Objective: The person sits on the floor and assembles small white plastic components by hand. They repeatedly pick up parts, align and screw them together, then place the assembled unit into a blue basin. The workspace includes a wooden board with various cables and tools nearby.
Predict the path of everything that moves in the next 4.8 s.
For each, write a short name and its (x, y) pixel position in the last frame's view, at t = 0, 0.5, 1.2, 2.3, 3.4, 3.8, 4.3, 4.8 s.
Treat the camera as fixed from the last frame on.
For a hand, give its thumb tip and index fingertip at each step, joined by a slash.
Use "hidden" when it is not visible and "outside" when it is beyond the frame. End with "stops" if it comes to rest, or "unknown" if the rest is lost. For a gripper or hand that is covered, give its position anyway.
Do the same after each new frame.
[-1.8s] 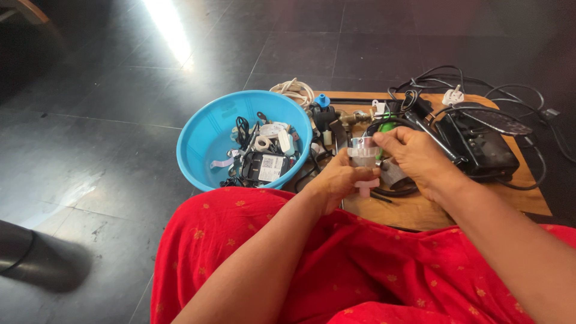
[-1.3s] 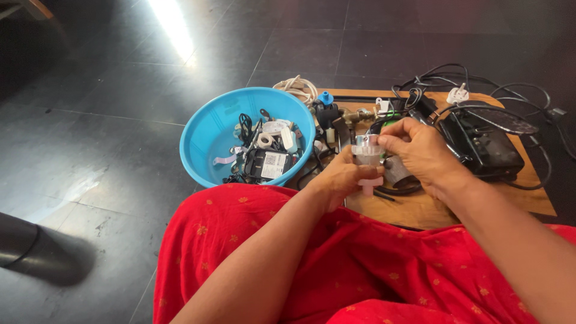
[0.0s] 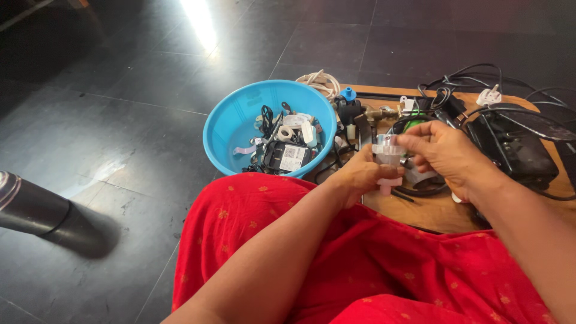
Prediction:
clear and white plastic filter unit: (388, 159) (390, 159) (391, 160) (394, 159) (392, 160) (392, 167) (387, 164) (372, 174)
left hand: (403, 170)/(402, 161) (402, 169)/(396, 157) (407, 170)/(407, 160) (408, 171)/(406, 160) (408, 158)/(399, 150) (402, 136)/(407, 155) (394, 137)/(395, 148) (378, 147)/(384, 160)
right hand: (403, 140)/(407, 142) (408, 132)/(409, 144) (407, 141)/(409, 135) (411, 129)/(413, 149) (429, 131)/(425, 127) (412, 133)/(404, 145) (431, 129)/(415, 126) (450, 115)/(439, 109)

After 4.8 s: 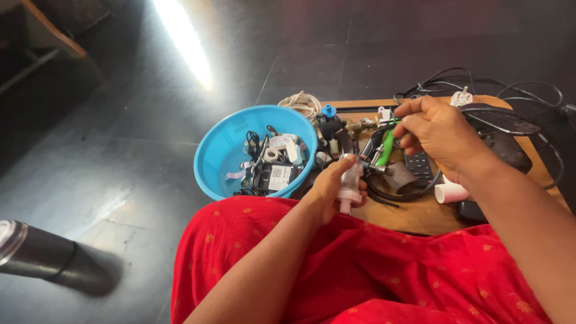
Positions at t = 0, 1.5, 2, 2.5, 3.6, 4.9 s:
clear and white plastic filter unit: (350, 183) (369, 128) (376, 118) (378, 160) (368, 167) (370, 171)
small metal clip: (394, 119) (401, 97) (399, 99) (390, 135) hidden hidden
left hand: (351, 157)/(360, 168) (365, 98)/(383, 106) (353, 88)/(389, 99) (377, 120)/(380, 128) (372, 150)/(372, 152) (362, 145)/(378, 157)
right hand: (407, 121)/(398, 117) (412, 100)/(410, 99) (409, 97)/(406, 93) (395, 136)/(394, 142) (390, 140)/(388, 142) (387, 154)/(382, 154)

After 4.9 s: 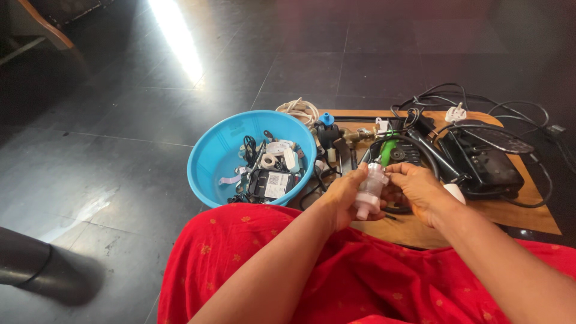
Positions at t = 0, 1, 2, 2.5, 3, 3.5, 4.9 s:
left hand: (365, 164)/(380, 176) (371, 163)/(370, 172) stops

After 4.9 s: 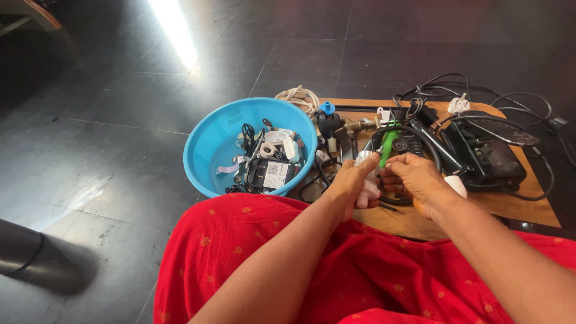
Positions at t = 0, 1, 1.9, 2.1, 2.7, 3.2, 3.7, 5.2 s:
clear and white plastic filter unit: (368, 180) (363, 153) (374, 160) (372, 160) (374, 166) (374, 169) (371, 178) (374, 180)
small metal clip: hidden (393, 129) (385, 140) (378, 146) hidden hidden hidden (380, 155)
left hand: (376, 155)/(370, 167) (347, 130)/(379, 127) (401, 164)/(360, 140) (387, 163)/(358, 135) (391, 174)/(368, 145) (393, 178)/(370, 153) (387, 178)/(364, 162) (395, 181)/(371, 166)
right hand: (389, 164)/(387, 164) (402, 131)/(397, 125) (391, 144)/(389, 136) (382, 150)/(381, 145) (386, 151)/(386, 147) (384, 148)/(390, 154) (382, 159)/(379, 144) (381, 156)/(387, 153)

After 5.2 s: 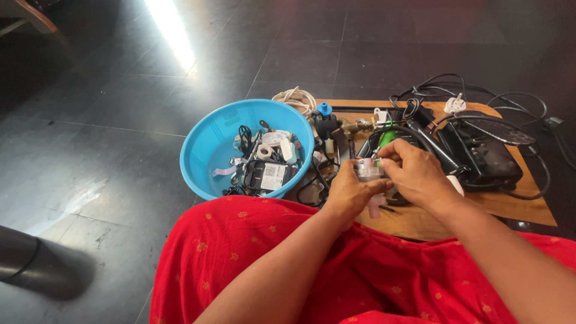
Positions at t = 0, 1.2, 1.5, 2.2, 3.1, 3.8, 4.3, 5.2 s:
right hand: (377, 158)/(384, 154) (381, 154)/(392, 164) (381, 156)/(390, 162) (379, 157)/(389, 163) (379, 160)/(383, 158) (378, 157)/(388, 159) (379, 161)/(385, 156) (381, 159)/(388, 162)

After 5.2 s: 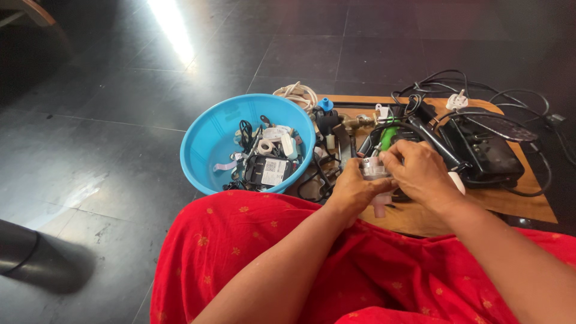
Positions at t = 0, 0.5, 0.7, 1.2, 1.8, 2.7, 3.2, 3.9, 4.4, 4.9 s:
clear and white plastic filter unit: (375, 180) (373, 178) (372, 176) (372, 177) (375, 179) (374, 180) (375, 183) (271, 152) (277, 147) (277, 147)
left hand: (395, 180)/(373, 164) (392, 175)/(372, 163) (391, 174)/(372, 163) (393, 177)/(370, 161) (393, 181)/(369, 160) (393, 185)/(360, 156) (386, 180)/(363, 158) (276, 115)/(277, 111) (333, 137)/(330, 117) (354, 148)/(349, 132)
right hand: (383, 156)/(391, 159) (379, 148)/(385, 144) (379, 156)/(384, 153) (383, 158)/(385, 152) (382, 156)/(390, 159) (384, 158)/(387, 156) (378, 159)/(380, 158) (423, 132)/(428, 133) (398, 147)/(404, 138) (377, 130)/(377, 147)

